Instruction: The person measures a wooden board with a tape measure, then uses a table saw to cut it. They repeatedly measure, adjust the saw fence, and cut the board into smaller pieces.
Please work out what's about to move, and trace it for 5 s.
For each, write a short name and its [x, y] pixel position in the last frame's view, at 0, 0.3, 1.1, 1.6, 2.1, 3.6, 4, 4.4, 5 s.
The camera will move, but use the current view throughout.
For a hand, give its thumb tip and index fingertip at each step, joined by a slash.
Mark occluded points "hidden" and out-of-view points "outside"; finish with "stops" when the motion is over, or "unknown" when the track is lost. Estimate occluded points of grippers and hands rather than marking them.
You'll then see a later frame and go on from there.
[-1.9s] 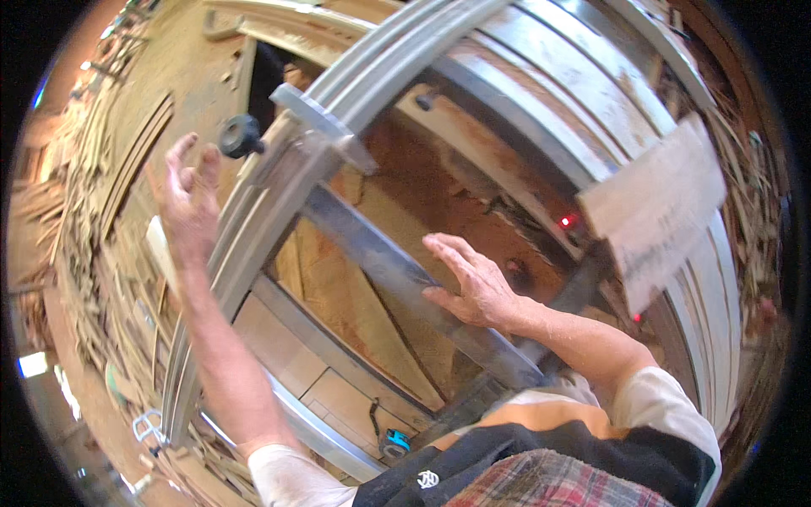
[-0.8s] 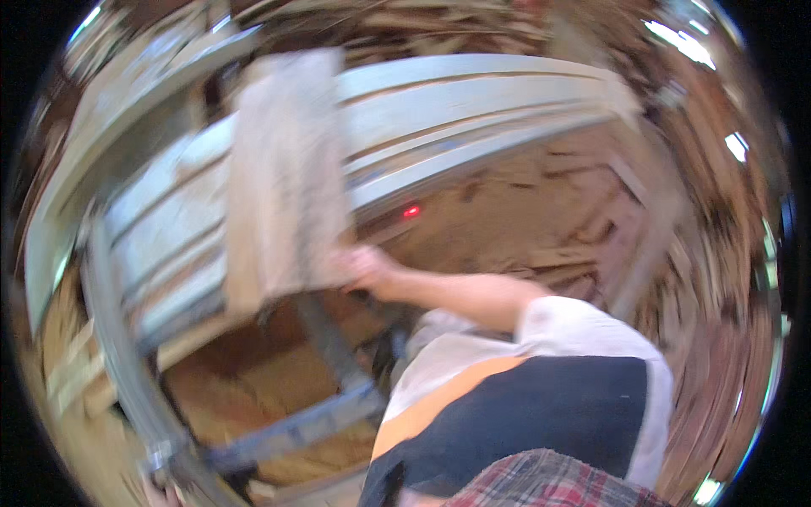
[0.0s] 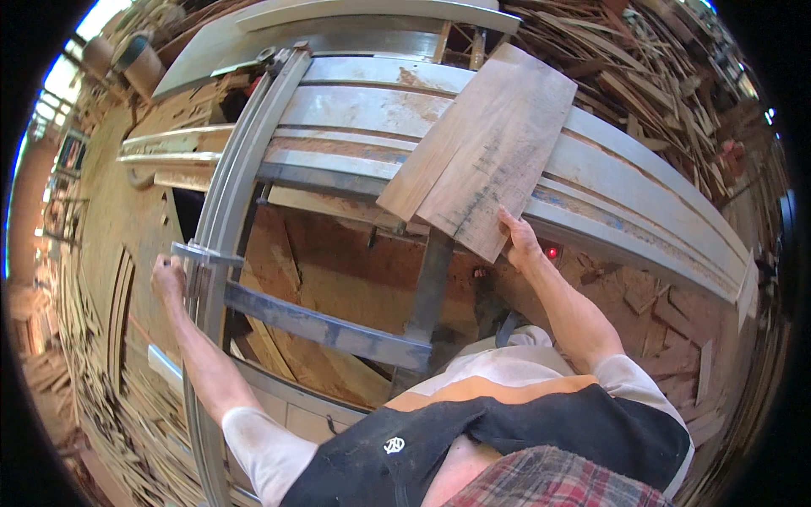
wide wooden board: [488, 150] [475, 142] [368, 142] [359, 126] [362, 100] [335, 109] [331, 114] [341, 118] [339, 123]
metal flip stop with black knob: [200, 256] [204, 266] [202, 261] [199, 253] [193, 239] stops
sliding saw table with crosscut fence: [380, 120] [380, 120] [380, 120] [380, 120] [475, 147] [432, 146] stops
left hand: [174, 259]/[173, 265] [165, 263]/[161, 272] [325, 256]/[327, 247] [183, 252]/[156, 241] [241, 170]/[212, 189] [247, 161]/[214, 170] [253, 170]/[214, 172] [253, 179]/[210, 170] [254, 175]/[209, 165]
right hand: [502, 207]/[495, 209] [522, 182]/[505, 183] [433, 256]/[419, 246] [429, 179]/[397, 147] [402, 195]/[372, 163] [350, 178]/[330, 152] [319, 167]/[314, 149] stops

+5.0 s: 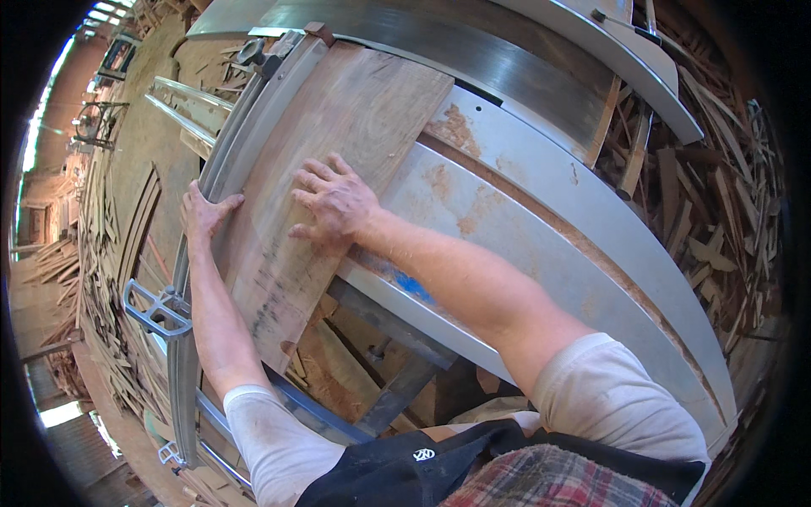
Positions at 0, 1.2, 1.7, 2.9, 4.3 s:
wide wooden board: [332, 177] [329, 207] [330, 199] [337, 188] [341, 189]
sliding saw table with crosscut fence: [456, 209] [477, 220] [477, 220] [477, 218] [480, 211]
left hand: [238, 201]/[192, 180] [227, 349]/[231, 333] [232, 340]/[222, 340] [245, 215]/[200, 189] [238, 208]/[196, 185]
right hand: [296, 236]/[300, 194] [326, 244]/[320, 205] [326, 243]/[322, 204] [321, 246]/[318, 204] [318, 245]/[314, 203]

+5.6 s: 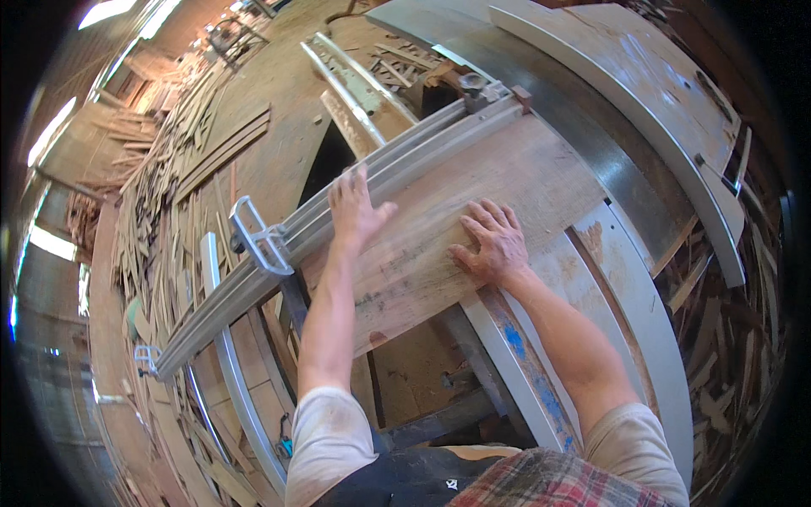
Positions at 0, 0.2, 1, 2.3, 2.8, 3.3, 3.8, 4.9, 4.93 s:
wide wooden board: [456, 215] [434, 233] [385, 142] [433, 235] [457, 218] [475, 218] [482, 223] stops
metal flip stop with black knob: [258, 237] [258, 237] [271, 250] [280, 246] stops
left hand: [391, 208]/[361, 166] [364, 298]/[323, 273] [259, 208]/[243, 213] [351, 260]/[326, 246] [379, 193]/[341, 167] [372, 199]/[335, 162] [369, 197]/[330, 161] [364, 192]/[325, 156] [363, 191]/[325, 156]
right hand: [457, 249]/[468, 218] [459, 250]/[470, 219] [597, 215]/[591, 173] [482, 253]/[494, 236] [440, 260]/[456, 227] stops

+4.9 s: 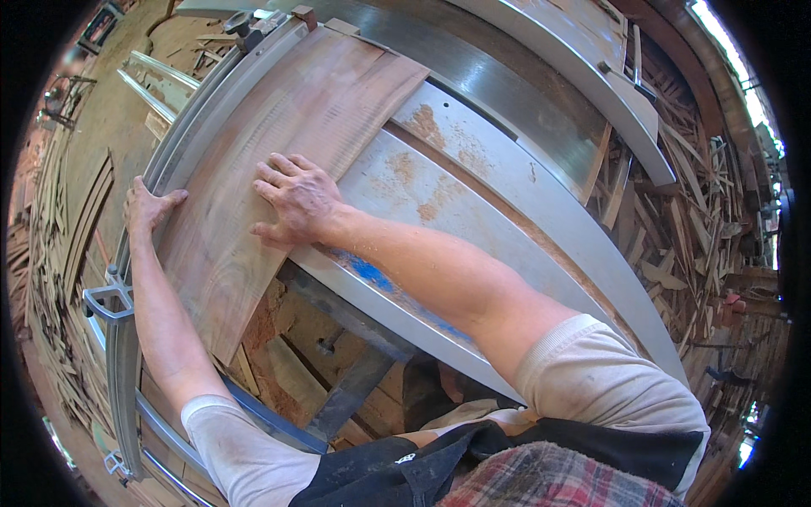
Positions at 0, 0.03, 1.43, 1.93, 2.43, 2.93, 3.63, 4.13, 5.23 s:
wide wooden board: [276, 165] [277, 165] [267, 179] [268, 189] [295, 220] [428, 236] [369, 257] stops
blue and black tape measure: [226, 496] [226, 496] [226, 496] [226, 496] [226, 496] [226, 489] outside [301, 483] [229, 402]
sliding saw table with crosscut fence: [424, 190] [425, 191] [413, 197] [529, 300] stops
left hand: [180, 196]/[136, 176] [180, 196]/[136, 175] [183, 194]/[139, 174] [228, 331]/[181, 322] [258, 355]/[234, 353] [233, 471]/[217, 476] [391, 498]/[321, 444] [295, 454]/[286, 425] [241, 377]/[239, 374]
right hand: [260, 231]/[263, 184] [260, 231]/[263, 184] [262, 229]/[265, 182] [294, 204]/[295, 164] [453, 112]/[471, 87] [564, 169]/[572, 148] [378, 474]/[356, 443] [527, 237]/[506, 229] [456, 257]/[462, 206]

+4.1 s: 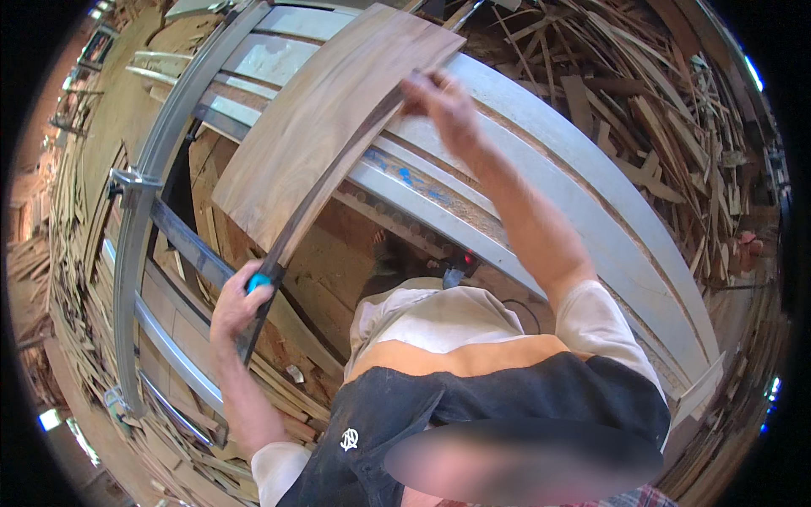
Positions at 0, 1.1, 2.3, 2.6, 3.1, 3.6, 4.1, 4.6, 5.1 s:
wide wooden board: [329, 120] [329, 120] [324, 140] [359, 138] [528, 218] [626, 308] [631, 311] hidden hidden
blue and black tape measure: [261, 281] [227, 253] [217, 356] [217, 374] stops
left hand: [269, 287]/[266, 265] [239, 247]/[239, 250] [205, 344]/[191, 354] [193, 286]/[179, 283] [433, 223]/[429, 189] [521, 296]/[524, 270] [195, 229]/[187, 226] [128, 181]/[124, 179] [120, 183]/[116, 185]
right hand: [404, 83]/[401, 89] [397, 135]/[396, 98] [297, 212]/[297, 220] [362, 216]/[357, 222] [512, 300]/[494, 294] [597, 365]/[587, 353] [536, 388]/[543, 384] [194, 162]/[171, 161] [177, 162]/[156, 173]

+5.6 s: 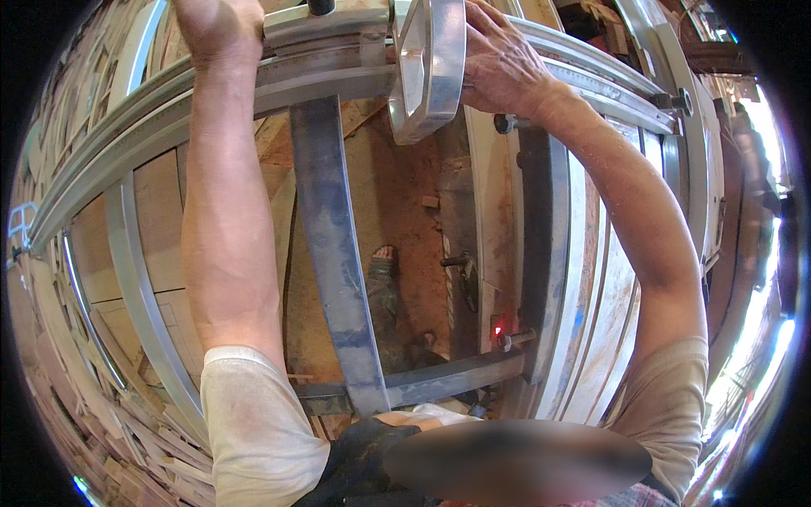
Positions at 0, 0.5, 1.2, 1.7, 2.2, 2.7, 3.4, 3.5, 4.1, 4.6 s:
metal flip stop with black knob: [412, 57] [410, 55] [397, 40] [393, 44] [393, 47] [392, 49] [391, 87] stops
sliding saw table with crosscut fence: [615, 273] [615, 273] [615, 273] [630, 310] [627, 314] [629, 323] [613, 317] stops
left hand: [150, 3]/outside outside outside outside outside outside [238, 134]/[199, 95] [257, 222]/[220, 186] [227, 354]/[195, 346] [230, 357]/[209, 348]
right hand: [440, 89]/[409, 57] [437, 85]/[393, 60] [469, 141]/[457, 83] [509, 351]/[534, 327] [466, 386]/[483, 364] [468, 411]/[482, 394] [480, 412]/[487, 404] [482, 419]/[488, 411] [483, 435]/[488, 429] [459, 447]/[463, 439]

